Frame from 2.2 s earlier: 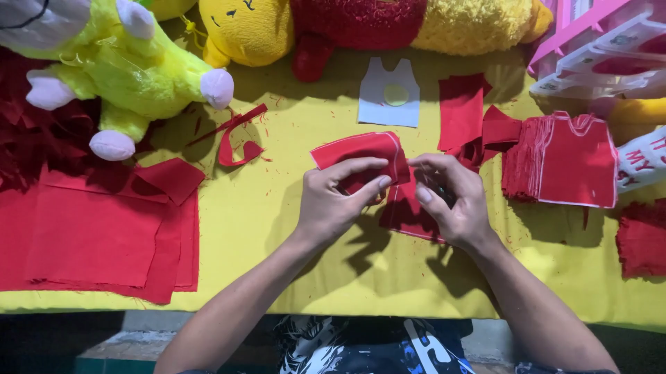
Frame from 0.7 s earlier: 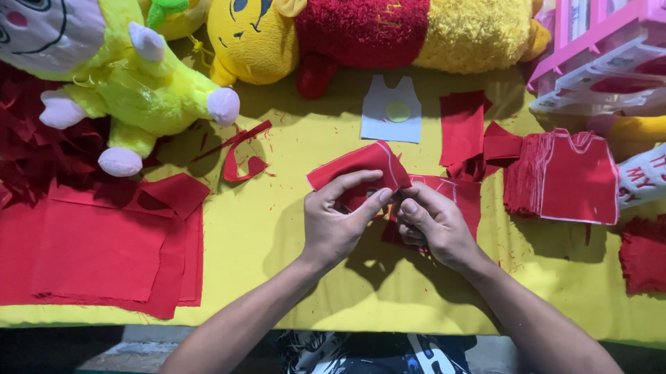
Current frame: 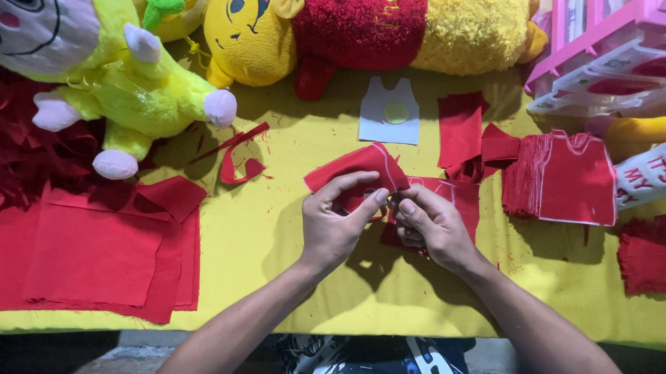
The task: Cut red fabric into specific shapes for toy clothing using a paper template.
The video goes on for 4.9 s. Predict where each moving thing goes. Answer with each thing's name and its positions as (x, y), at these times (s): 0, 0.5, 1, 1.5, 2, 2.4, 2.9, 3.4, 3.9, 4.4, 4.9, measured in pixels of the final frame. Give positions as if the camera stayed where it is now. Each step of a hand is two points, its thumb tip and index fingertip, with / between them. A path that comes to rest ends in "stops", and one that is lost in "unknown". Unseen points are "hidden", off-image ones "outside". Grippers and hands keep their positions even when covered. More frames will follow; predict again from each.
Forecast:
left hand: (388, 191)/(377, 172) (385, 190)/(374, 170) (388, 192)/(376, 171) (390, 193)/(380, 173) (389, 192)/(379, 174) (388, 194)/(378, 173) (391, 194)/(384, 176) (390, 195)/(382, 176) (392, 198)/(386, 179) stops
right hand: (406, 202)/(393, 203) (406, 201)/(392, 206) (407, 202)/(390, 205) (407, 202)/(391, 208) (407, 200)/(391, 207) (407, 201)/(391, 207) (408, 201)/(394, 205) (408, 202)/(392, 208) (406, 201)/(393, 213) (407, 200)/(395, 214) (406, 200)/(398, 217)

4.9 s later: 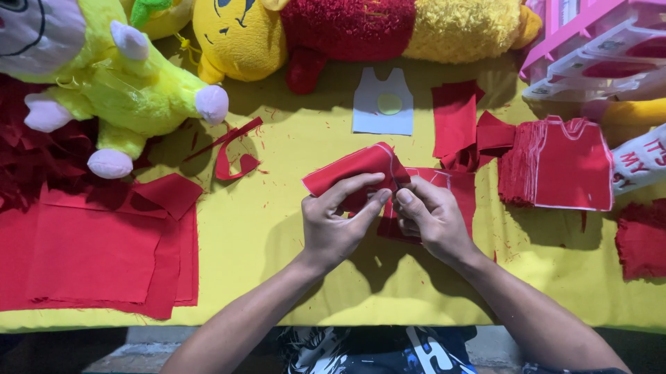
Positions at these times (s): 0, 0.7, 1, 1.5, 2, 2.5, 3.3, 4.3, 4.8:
red fabric vest piece with white outline: (359, 168) (370, 170) (387, 189) (380, 214) (374, 214) (372, 223) (368, 215) stops
black thread snips: (400, 190) (432, 184) (451, 184) (427, 211) (432, 191) (425, 194) (414, 192) (405, 204) (405, 205)
left hand: (386, 191)/(382, 173) (385, 194)/(389, 169) (385, 210)/(373, 148) (390, 242)/(399, 202) (369, 194)/(361, 178) (378, 207)/(376, 200) (370, 202)/(381, 196) (374, 204)/(379, 190) (376, 206)/(381, 192)
right hand: (401, 191)/(393, 208) (416, 190)/(412, 163) (423, 186)/(417, 180) (393, 232)/(392, 221) (401, 207)/(400, 200) (396, 207)/(395, 200) (404, 193)/(391, 179) (401, 210)/(389, 199) (402, 210)/(393, 199)

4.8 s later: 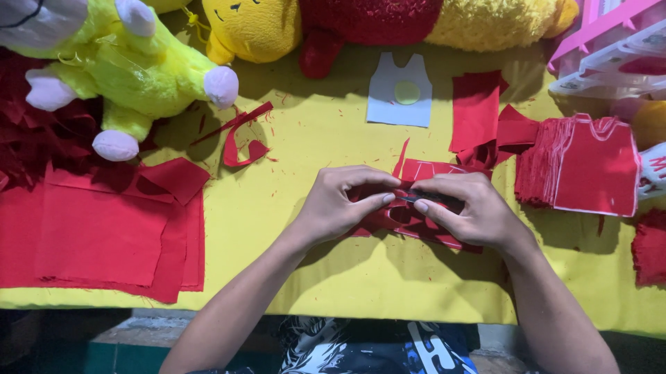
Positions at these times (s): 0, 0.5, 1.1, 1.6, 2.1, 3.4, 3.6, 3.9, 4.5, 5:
left hand: (393, 199)/(399, 184) (400, 204)/(407, 189) (399, 200)/(406, 184) (402, 201)/(409, 186) (403, 202)/(411, 186) (407, 202)/(413, 184) (408, 204)/(414, 187) stops
right hand: (419, 203)/(409, 191) (421, 199)/(408, 191) (421, 198)/(406, 189) (421, 197)/(406, 189) (422, 198)/(407, 191) (419, 196)/(406, 192) (415, 199)/(404, 195) (418, 196)/(403, 192) (418, 197)/(405, 194) (415, 198)/(411, 206)

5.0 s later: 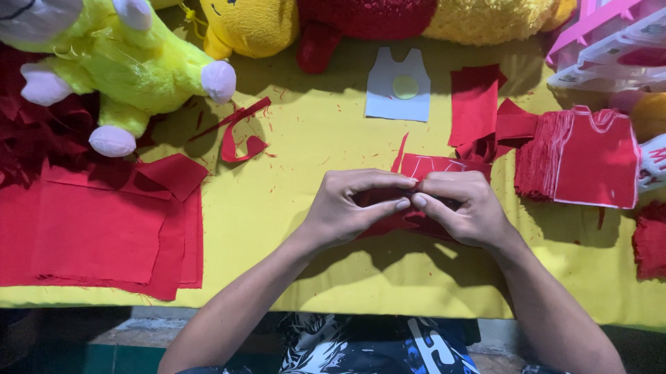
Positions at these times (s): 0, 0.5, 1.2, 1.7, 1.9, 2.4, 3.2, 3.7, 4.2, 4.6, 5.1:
right hand: (414, 195)/(409, 204) (414, 194)/(411, 205) (410, 194)/(418, 214) (411, 195)/(416, 213) (415, 196)/(416, 210) (414, 196)/(415, 210) (411, 195)/(420, 215) (412, 194)/(425, 216) (410, 194)/(414, 210) (410, 190)/(411, 204) (407, 193)/(413, 212)

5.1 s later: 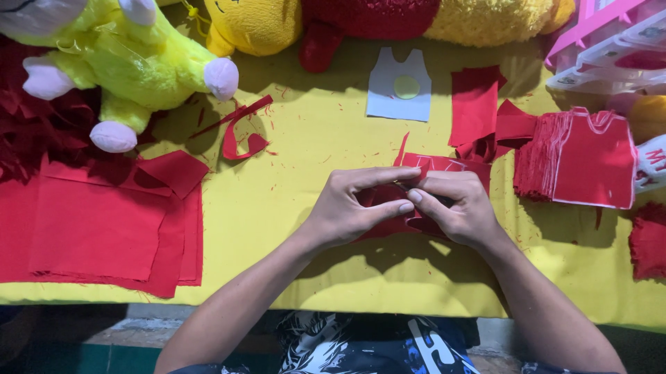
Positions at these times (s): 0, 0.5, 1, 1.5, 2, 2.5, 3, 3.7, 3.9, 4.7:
red fabric vest piece with white outline: (387, 205) (386, 205) (386, 207) (390, 206) (387, 207) (394, 194) (396, 189) (399, 205) (393, 202) (389, 198)
black thread snips: (411, 187) (413, 187) (434, 186) (458, 173) (487, 154) (452, 177) (458, 173) (450, 177) (447, 174) (434, 178)
pointed red fabric scrap: hidden hidden (422, 159) (434, 166) (432, 119) stops
left hand: (411, 207)/(415, 171) (413, 208)/(416, 170) (412, 206)/(412, 157) (416, 211)/(421, 163) (394, 192)/(404, 144) (392, 188)/(394, 134) (385, 174)/(392, 137) (390, 194)/(403, 188) (397, 195)/(401, 186) (387, 189)/(400, 182)
right hand: (407, 191)/(413, 210) (410, 192)/(415, 211) (426, 188)/(413, 177) (427, 170)/(425, 158) (453, 150)/(462, 122) (412, 176)/(414, 172) (431, 180)/(432, 178) (423, 195)/(426, 197) (424, 192)/(415, 188) (425, 186)/(414, 177)

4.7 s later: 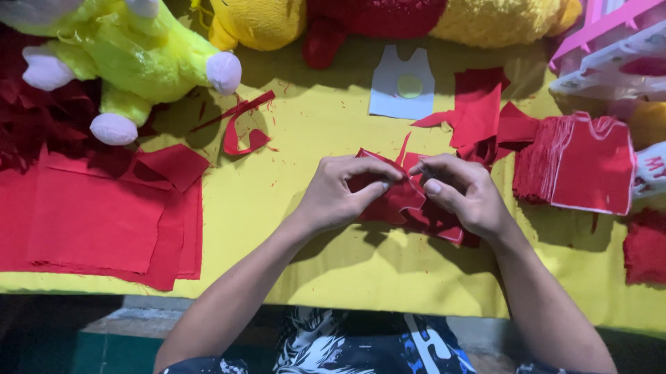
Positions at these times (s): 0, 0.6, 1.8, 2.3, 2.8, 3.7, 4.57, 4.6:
black thread snips: (435, 176) (430, 182) (422, 187) stops
left hand: (388, 185)/(401, 178) (394, 183)/(390, 139) (391, 181)/(391, 135) (390, 183)/(389, 141) (392, 185)/(392, 141) (391, 185)/(388, 153) stops
right hand: (426, 183)/(414, 174) (418, 183)/(406, 170) (420, 186)/(404, 180) (418, 185)/(403, 178) (417, 187)/(403, 181) (416, 185)/(403, 177) stops

